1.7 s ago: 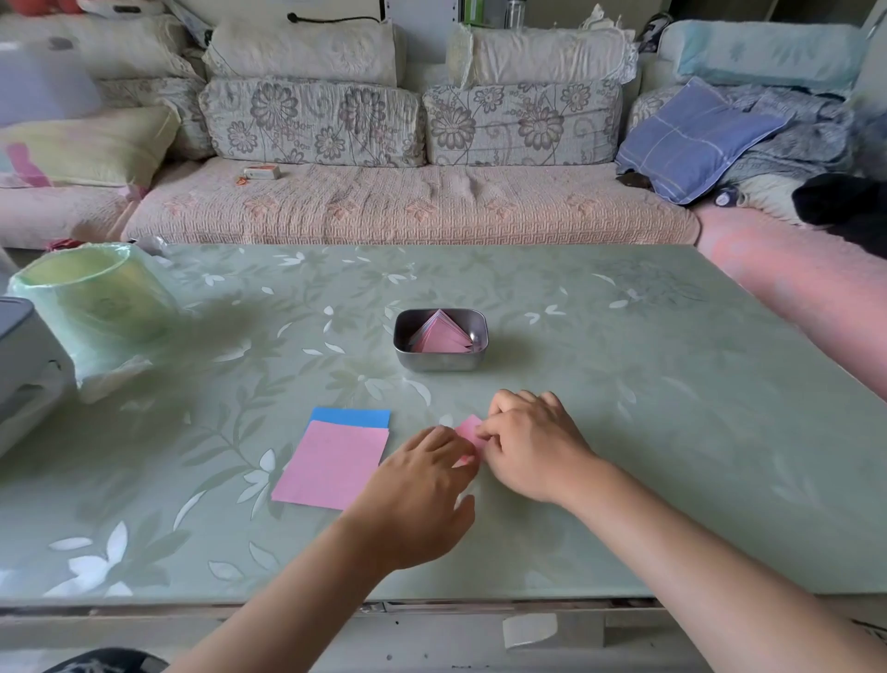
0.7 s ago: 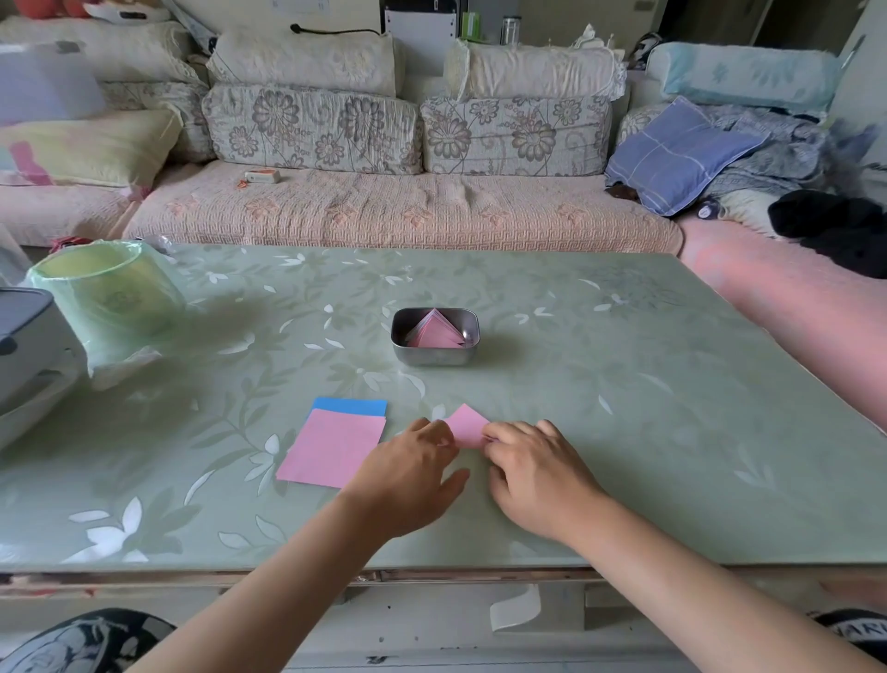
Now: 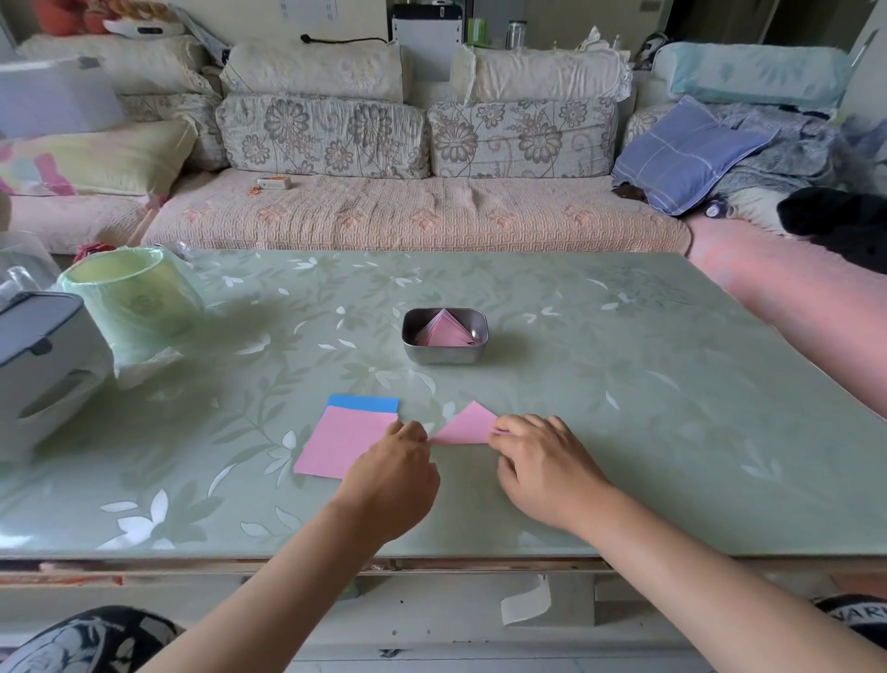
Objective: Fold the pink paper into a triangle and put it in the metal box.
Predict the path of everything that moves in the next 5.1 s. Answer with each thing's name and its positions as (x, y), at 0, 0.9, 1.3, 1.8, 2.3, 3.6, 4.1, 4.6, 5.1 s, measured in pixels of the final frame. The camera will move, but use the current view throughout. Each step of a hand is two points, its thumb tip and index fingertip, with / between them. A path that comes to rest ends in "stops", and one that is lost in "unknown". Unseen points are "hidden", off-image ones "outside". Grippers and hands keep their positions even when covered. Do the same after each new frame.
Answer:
pink paper folded into a triangle: (471, 426) (489, 424) (493, 427) (493, 427) (482, 419) (485, 401) (484, 406) (460, 387) (478, 393)
left hand: (427, 454)/(422, 460) (507, 465)/(504, 432) (486, 448)/(494, 423) (483, 431)/(484, 407) (483, 432)/(479, 383) (479, 389)/(480, 393) (478, 390)/(480, 395) (446, 378)/(450, 382) (470, 384)/(471, 389)
right hand: (505, 455)/(495, 454) (534, 447)/(519, 446) (544, 446)/(534, 449) (507, 433)/(500, 414) (493, 429)/(500, 407) (499, 389)/(499, 392) (497, 397)/(505, 397) (519, 387)/(526, 384) (494, 385)/(497, 390)

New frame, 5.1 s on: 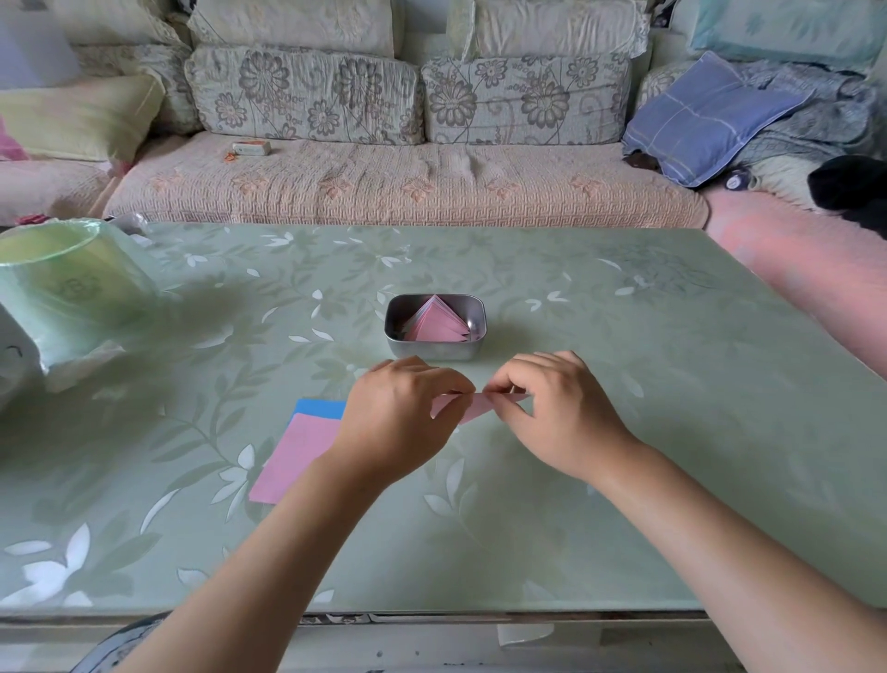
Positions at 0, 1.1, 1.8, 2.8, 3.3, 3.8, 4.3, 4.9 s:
pink paper folded into a triangle: (474, 405) (474, 397) (448, 376) (469, 377) (471, 384) (481, 397) (489, 439) (479, 449)
left hand: (464, 394)/(466, 400) (437, 377)/(442, 369) (429, 365)/(434, 373) (460, 391)/(482, 382) (469, 372)/(475, 386) (461, 374)/(464, 354) (459, 423)/(466, 424) (456, 435)/(463, 424)
right hand: (494, 394)/(498, 400) (508, 387)/(512, 393) (509, 382)/(506, 368) (487, 382)/(496, 393) (483, 377)/(485, 374) (489, 385)/(497, 400) (486, 421)/(499, 433) (476, 437)/(485, 418)

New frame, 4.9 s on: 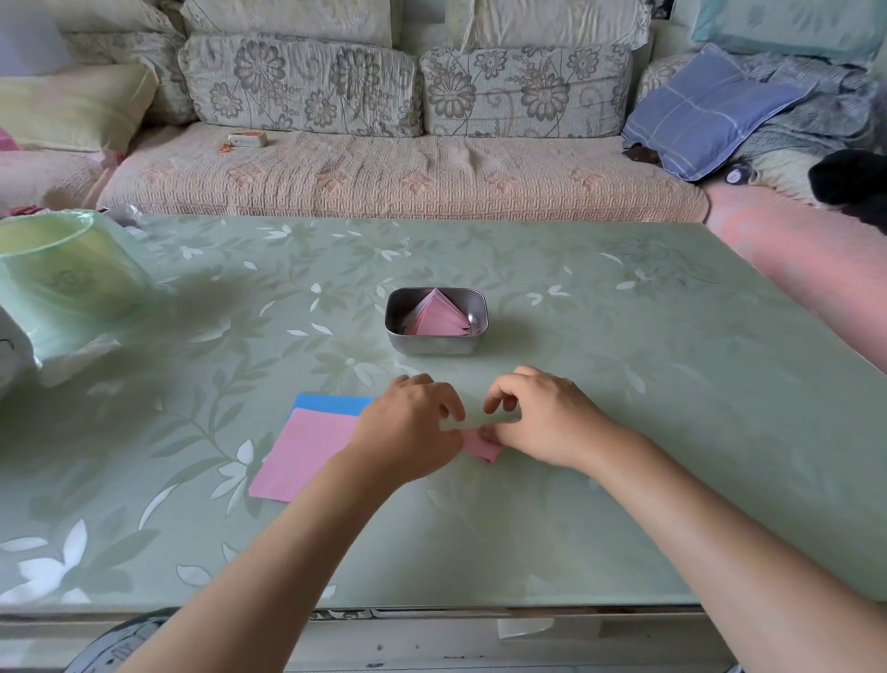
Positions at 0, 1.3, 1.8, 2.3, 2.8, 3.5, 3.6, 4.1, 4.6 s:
pink paper folded into a triangle: (481, 444) (502, 439) (498, 442) (497, 439) (500, 436) (497, 436) (498, 435) (499, 433) (494, 440)
left hand: (457, 429)/(465, 418) (493, 468)/(516, 439) (493, 466)/(513, 443) (481, 465)/(500, 454) (485, 453)/(487, 455) (487, 453)/(485, 457) (491, 453)/(489, 457) (477, 477)/(504, 457) (476, 485)/(493, 470)
right hand: (478, 432)/(487, 412) (529, 412)/(513, 411) (513, 422)/(507, 410) (507, 426)/(503, 415) (491, 433)/(498, 417) (493, 433)/(496, 418) (493, 432)/(496, 418) (492, 433)/(498, 419) (484, 436)/(498, 419)

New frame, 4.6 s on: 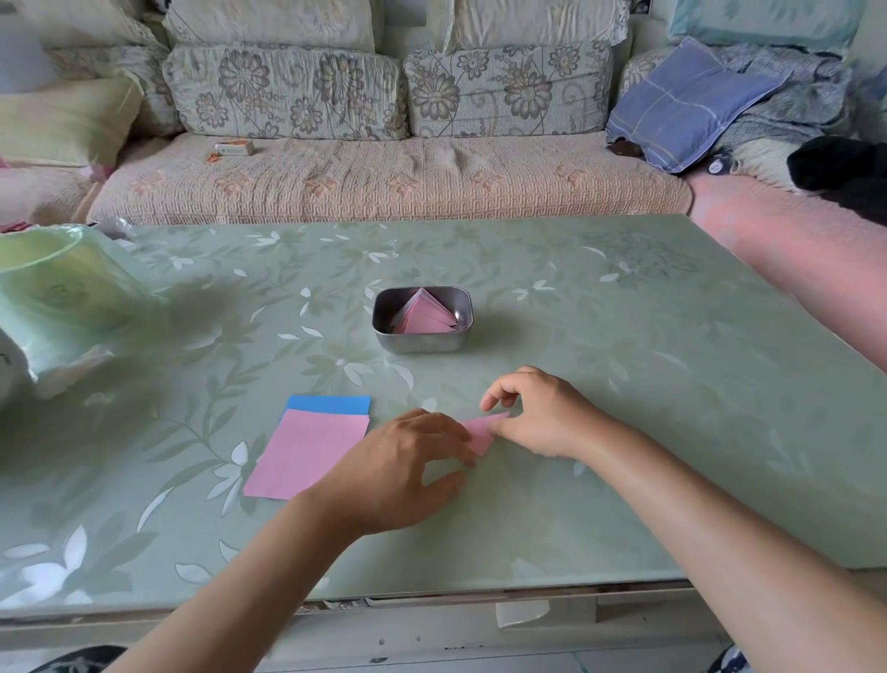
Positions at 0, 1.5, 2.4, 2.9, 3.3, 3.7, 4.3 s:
pink paper folded into a triangle: (480, 432) (475, 427) (467, 408) (466, 420) (452, 405) (436, 398) (444, 402)
left hand: (463, 475)/(479, 460) (477, 444)/(469, 411) (461, 391)/(457, 394) (459, 390)/(459, 399) (440, 379)/(445, 385) (417, 372)/(423, 379) (460, 396)/(450, 399)
right hand: (471, 428)/(484, 412) (480, 439)/(487, 400) (482, 380)/(481, 391) (473, 392)/(474, 399) (492, 394)/(496, 398) (481, 381)/(485, 380) (460, 394)/(465, 399)

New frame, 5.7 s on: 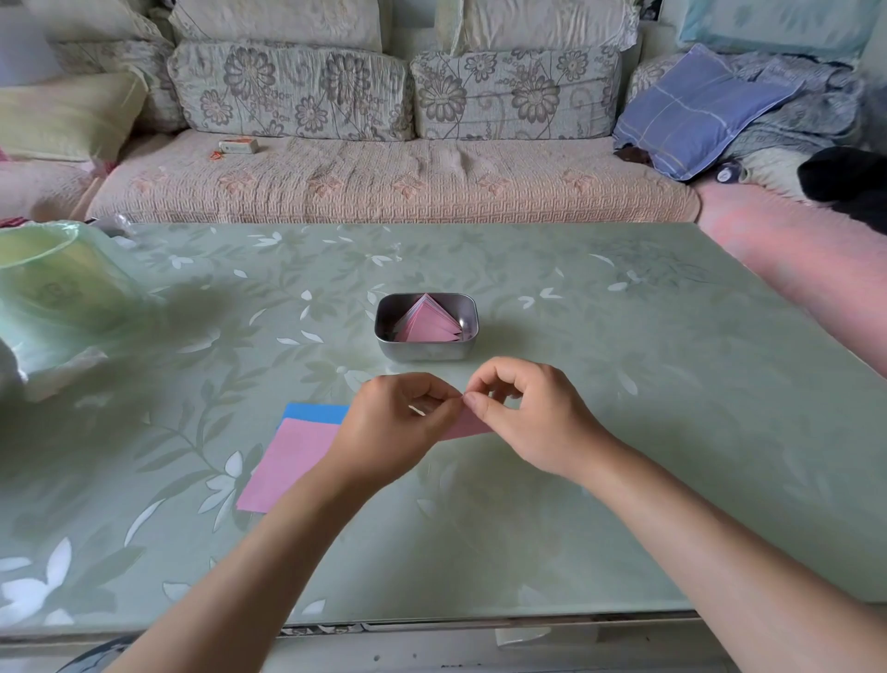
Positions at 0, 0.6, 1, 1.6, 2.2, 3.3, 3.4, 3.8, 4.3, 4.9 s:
pink paper folded into a triangle: (464, 422) (488, 400) (478, 409) (467, 425) (431, 398) (428, 327) (430, 331) (420, 328) stops
left hand: (457, 401)/(465, 408) (439, 408)/(448, 421) (456, 399)/(461, 395) (462, 400)/(467, 411) (419, 377)/(421, 386) (398, 365)/(380, 331) (398, 363)/(380, 329) (397, 362)/(380, 328) (398, 361)/(381, 325) (344, 409)/(325, 348)
right hand: (468, 396)/(472, 403) (497, 373)/(500, 384) (482, 382)/(485, 395) (478, 400)/(474, 406) (460, 384)/(461, 375) (442, 326)/(441, 326) (447, 332)/(448, 334) (432, 337)/(450, 327) (410, 328)/(438, 314) (347, 353)/(359, 344)

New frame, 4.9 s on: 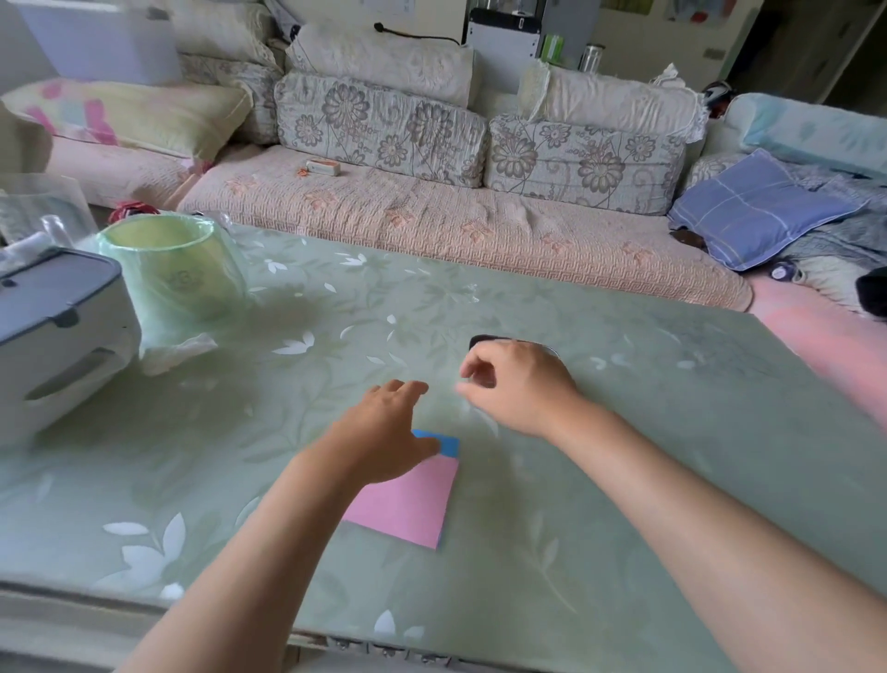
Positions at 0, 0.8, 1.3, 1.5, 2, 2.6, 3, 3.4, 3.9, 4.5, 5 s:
pink square paper sheet: (406, 497) (405, 491) (402, 490) (405, 496) (431, 452) (478, 457) (540, 455) (580, 452) stops
left hand: (443, 438)/(427, 375) (409, 528)/(402, 418) (397, 460)/(391, 400) (386, 433)/(392, 410) (406, 413)/(400, 407) (440, 414)/(447, 422) (512, 425)/(511, 436) (540, 425)/(540, 438) (546, 441)/(545, 459) (547, 427)/(567, 423) (550, 424)/(563, 413)
right hand: (457, 385)/(468, 379) (409, 498)/(418, 440) (426, 451)/(442, 458) (435, 444)/(463, 466) (447, 431)/(474, 458) (511, 478)/(490, 447) (533, 462)/(543, 473) (562, 442)/(566, 449) (566, 445)/(567, 426) (567, 435)/(554, 418) (567, 431)/(550, 413)

